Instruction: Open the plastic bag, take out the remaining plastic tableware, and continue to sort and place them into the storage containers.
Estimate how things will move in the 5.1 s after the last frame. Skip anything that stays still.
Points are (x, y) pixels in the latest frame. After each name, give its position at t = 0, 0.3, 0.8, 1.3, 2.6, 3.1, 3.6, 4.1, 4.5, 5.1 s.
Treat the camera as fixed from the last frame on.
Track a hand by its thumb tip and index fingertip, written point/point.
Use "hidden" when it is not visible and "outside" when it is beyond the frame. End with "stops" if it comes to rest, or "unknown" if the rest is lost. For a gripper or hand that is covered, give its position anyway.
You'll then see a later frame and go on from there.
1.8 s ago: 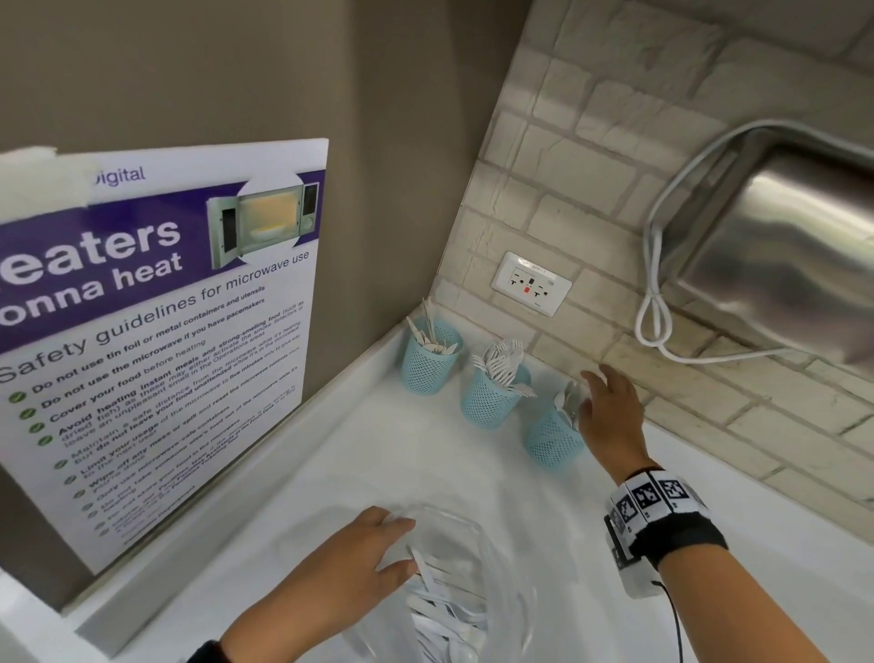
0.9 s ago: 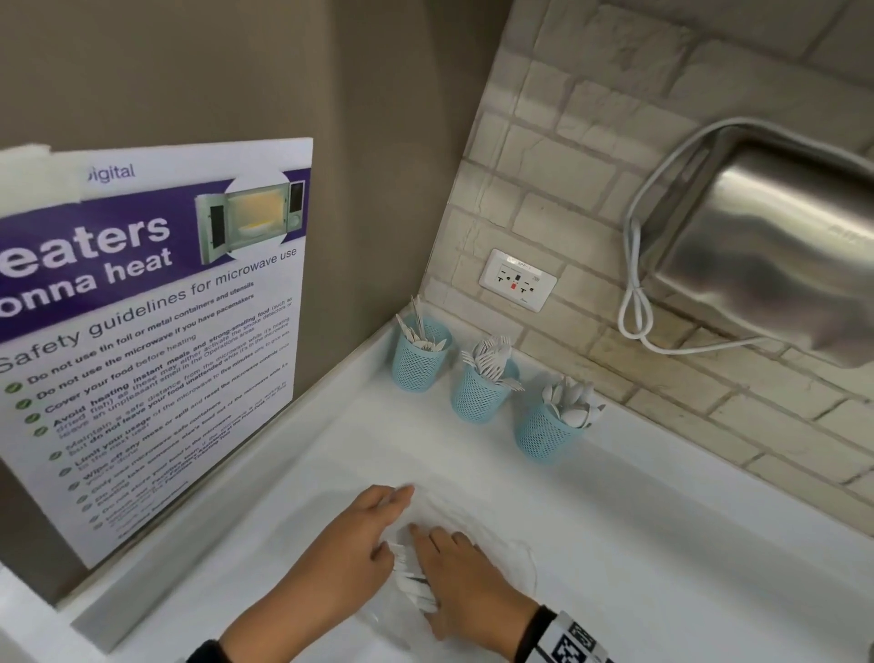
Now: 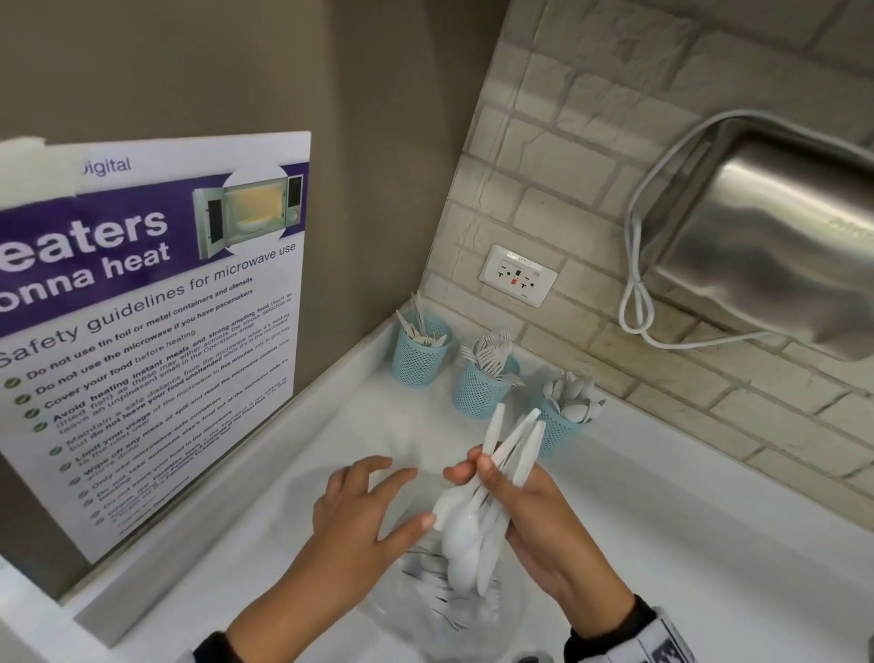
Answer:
bunch of white plastic cutlery: (485, 503) (465, 485) (451, 458) (377, 468) (424, 453) (398, 445) (394, 436) (404, 439) (388, 433) (389, 438)
white plastic knife: hidden hidden hidden hidden (441, 433) (478, 368) (458, 332) hidden hidden hidden
white plastic knife: hidden hidden hidden hidden hidden hidden hidden hidden (454, 386) (462, 332)
left hand: (436, 532)/(423, 462) (488, 538)/(457, 464) (440, 502)/(403, 430) (415, 457)/(443, 446) (457, 474)/(450, 478) (421, 448)/(427, 471) (401, 438)/(413, 453) (408, 438)/(427, 463) (401, 441)/(419, 460) (400, 448)/(418, 468)
right hand: (479, 458)/(466, 460) (470, 434)/(461, 434) (488, 432)/(472, 430) (430, 462)/(395, 458) (436, 435)/(454, 403) (534, 333)/(528, 329) (493, 329)/(487, 321) (433, 386)/(429, 388) (492, 330)/(485, 342) (488, 330)/(486, 324)

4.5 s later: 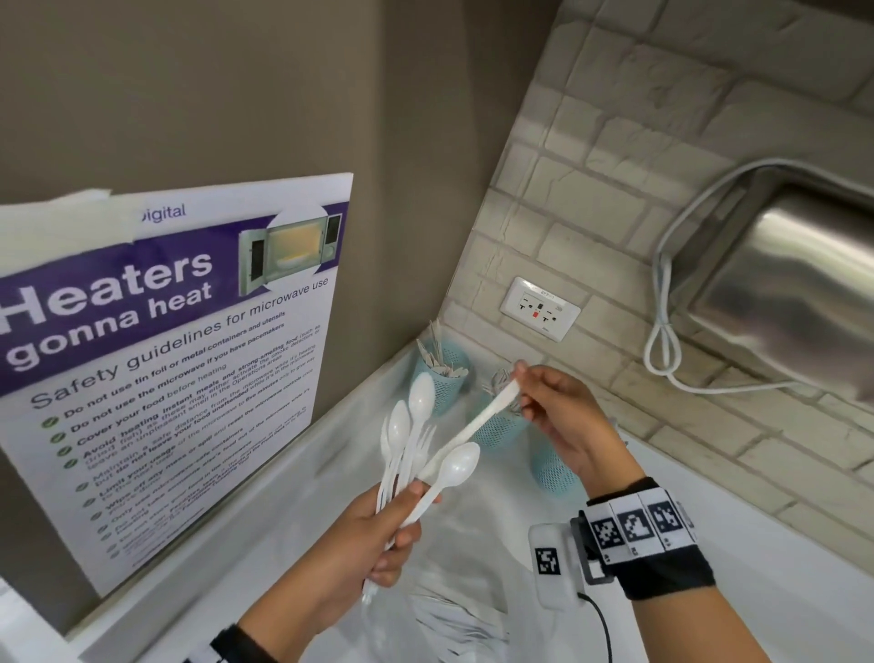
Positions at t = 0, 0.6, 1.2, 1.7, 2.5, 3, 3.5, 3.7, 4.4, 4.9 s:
bunch of white plastic cutlery: (407, 472) (407, 476) (435, 479) hidden hidden hidden hidden hidden hidden hidden
white plastic knife: (475, 424) (483, 365) hidden hidden hidden hidden hidden hidden hidden hidden
small stack of white plastic spoons: hidden hidden hidden (471, 462) (646, 447) (623, 425) hidden hidden hidden hidden
white plastic spoon: hidden hidden hidden hidden (453, 476) (454, 478) (465, 477) (467, 474) (654, 417) (603, 418)
left hand: (421, 482)/(438, 502) (419, 488)/(436, 509) (445, 506)/(451, 506) (449, 510)/(436, 531) (441, 498)/(454, 520) (431, 499)/(453, 511) (437, 500)/(458, 506) (443, 500)/(459, 500) (440, 493)/(465, 501) (431, 508)/(458, 493)
right hand: (517, 368)/(509, 379) (510, 364)/(508, 358) (437, 436)/(435, 396) (468, 444)/(463, 435) (646, 442)/(654, 438) (622, 430)/(647, 411) (607, 434)/(614, 409) (539, 421)/(535, 418) (687, 408)/(672, 405) (606, 429)/(616, 399)

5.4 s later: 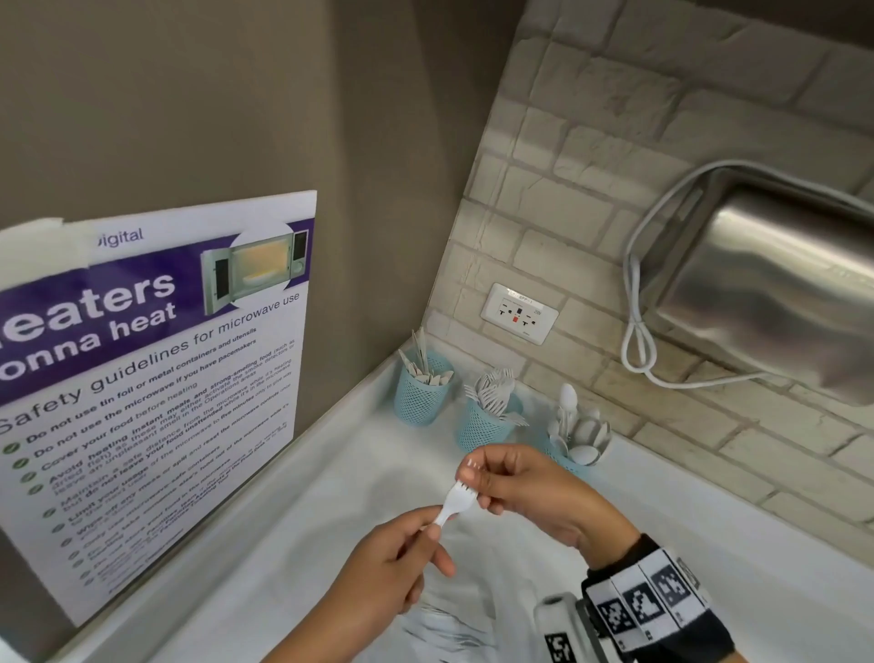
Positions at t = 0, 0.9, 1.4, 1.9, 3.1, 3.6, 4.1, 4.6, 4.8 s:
clear plastic bag: (455, 608) (455, 608) (455, 608) (461, 607) (433, 624) (440, 630) (444, 661) stops
bunch of white plastic cutlery: hidden hidden hidden hidden (446, 575) (497, 582) (498, 521) (408, 499) (415, 477)
left hand: (436, 525)/(459, 508) (405, 519)/(427, 517) (419, 590)/(429, 545) (390, 564)/(445, 527) (384, 577)/(415, 507) (403, 570)/(416, 506) (503, 609)/(500, 584) (453, 498)/(478, 481) (455, 495)/(473, 505)
right hand: (461, 472)/(458, 480) (539, 395)/(524, 383) (451, 507)/(430, 516) (403, 631)/(396, 570) (437, 589)/(432, 567) (509, 546)/(500, 541) (580, 562)/(553, 497) (460, 547)/(430, 512) (455, 536)/(434, 511)

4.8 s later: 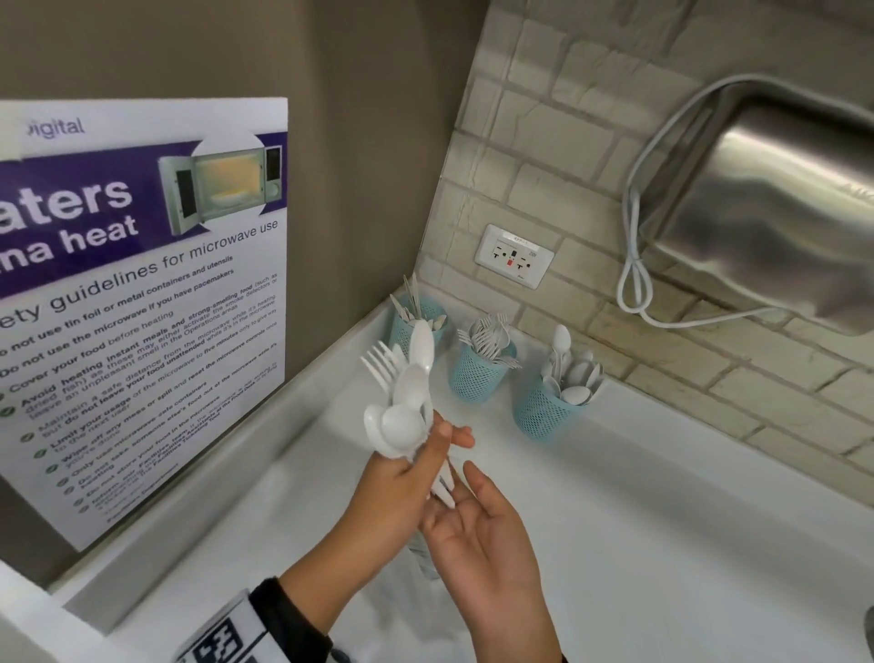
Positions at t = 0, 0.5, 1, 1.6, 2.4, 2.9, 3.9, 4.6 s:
bunch of white plastic cutlery: (407, 410) (397, 408) (442, 446) (445, 464) (430, 456) (423, 439) (420, 429) (410, 425)
white plastic fork: hidden hidden (467, 391) (493, 387) (515, 415) (512, 397) (493, 333) (493, 333)
left hand: (446, 426)/(465, 436) (425, 420)/(438, 420) (451, 468)/(446, 436) (467, 479)/(461, 496) (457, 470)/(450, 487) (434, 448)/(440, 453) (429, 441)/(437, 438) (417, 425)/(428, 416)
right hand: (446, 463)/(427, 445) (438, 475)/(437, 459) (454, 390)/(464, 382) (526, 348)/(510, 348) (461, 382)/(466, 385) (535, 336)/(500, 342) (529, 329)/(517, 344) (417, 410)/(412, 428)

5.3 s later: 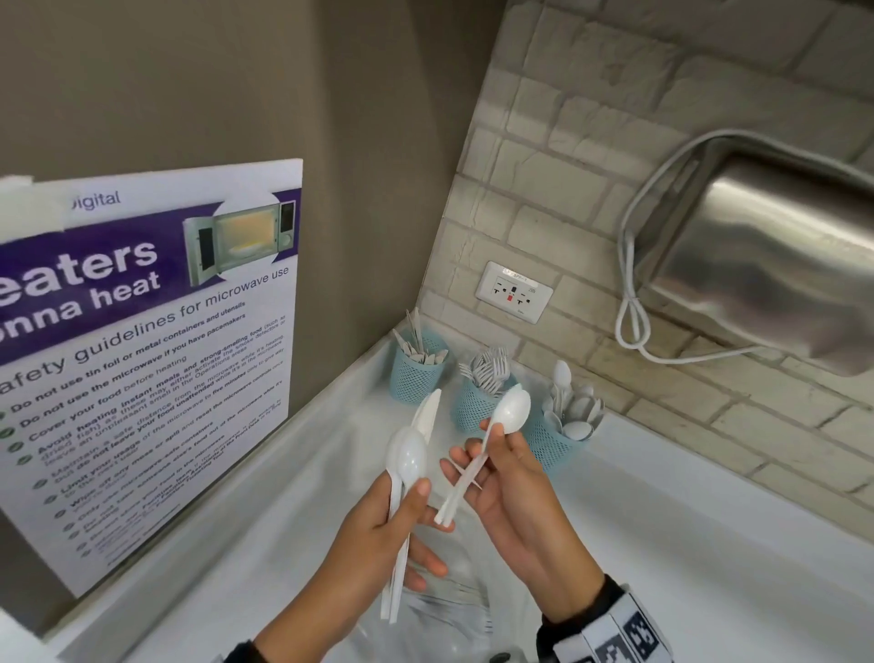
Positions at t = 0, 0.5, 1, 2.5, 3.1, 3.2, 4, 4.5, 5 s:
bunch of white plastic cutlery: (407, 485) (446, 461) (412, 446) (415, 443) (409, 439) (410, 440) (431, 446) (435, 455) (429, 455)
few white plastic spoons: (485, 448) (467, 452) (463, 464) (618, 379) (579, 386) (572, 409) stops
left hand: (431, 479)/(432, 480) (446, 516)/(442, 479) (410, 473)/(416, 499) (414, 483)/(418, 507) (408, 479)/(412, 503) (406, 479)/(411, 501) (416, 475)/(426, 504) (429, 485)/(450, 512) (428, 483)/(422, 495)
right hand: (493, 423)/(476, 423) (410, 482)/(425, 474) (465, 440)/(444, 456) (596, 379)/(591, 376) (570, 397)/(591, 364) (566, 395)/(582, 386) (461, 416)/(442, 425) (426, 439)/(406, 448) (447, 424)/(426, 423)

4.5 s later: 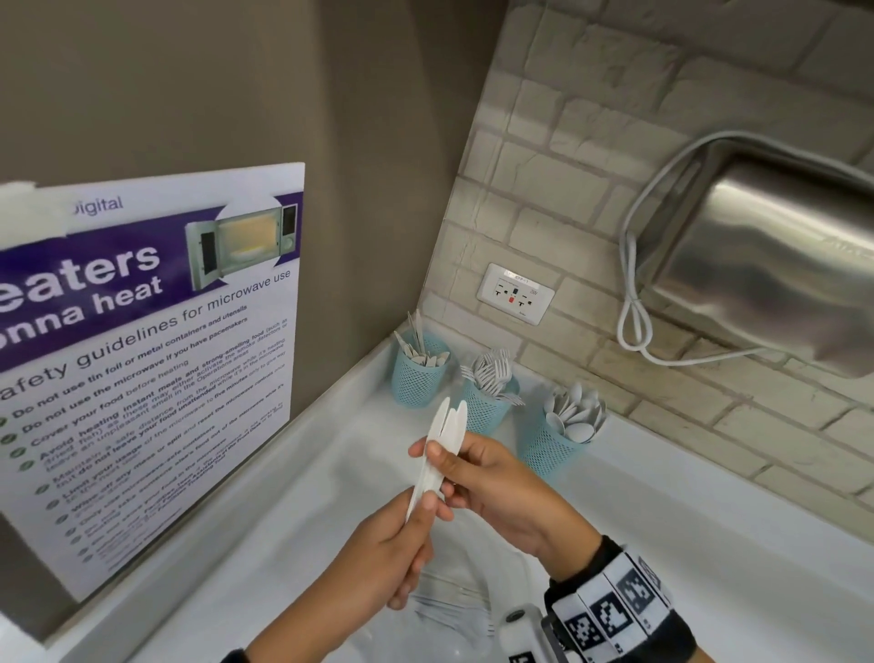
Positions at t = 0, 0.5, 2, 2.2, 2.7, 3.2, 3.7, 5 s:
bunch of white plastic cutlery: (437, 458) (431, 458) (442, 459) (443, 461) (447, 460) (484, 397) (459, 341) (422, 343)
left hand: (431, 488)/(452, 515) (430, 486)/(425, 499) (415, 472)/(441, 504) (412, 469)/(435, 507) (410, 467)/(426, 495) (375, 460)/(378, 462) (397, 483)/(410, 507) (378, 546)/(417, 483)
right hand: (428, 442)/(408, 451) (449, 426)/(428, 426) (441, 434)/(423, 444) (446, 430)/(429, 442) (455, 425)/(435, 428) (513, 383)/(499, 376) (494, 332)/(492, 335) (418, 591)/(406, 558)

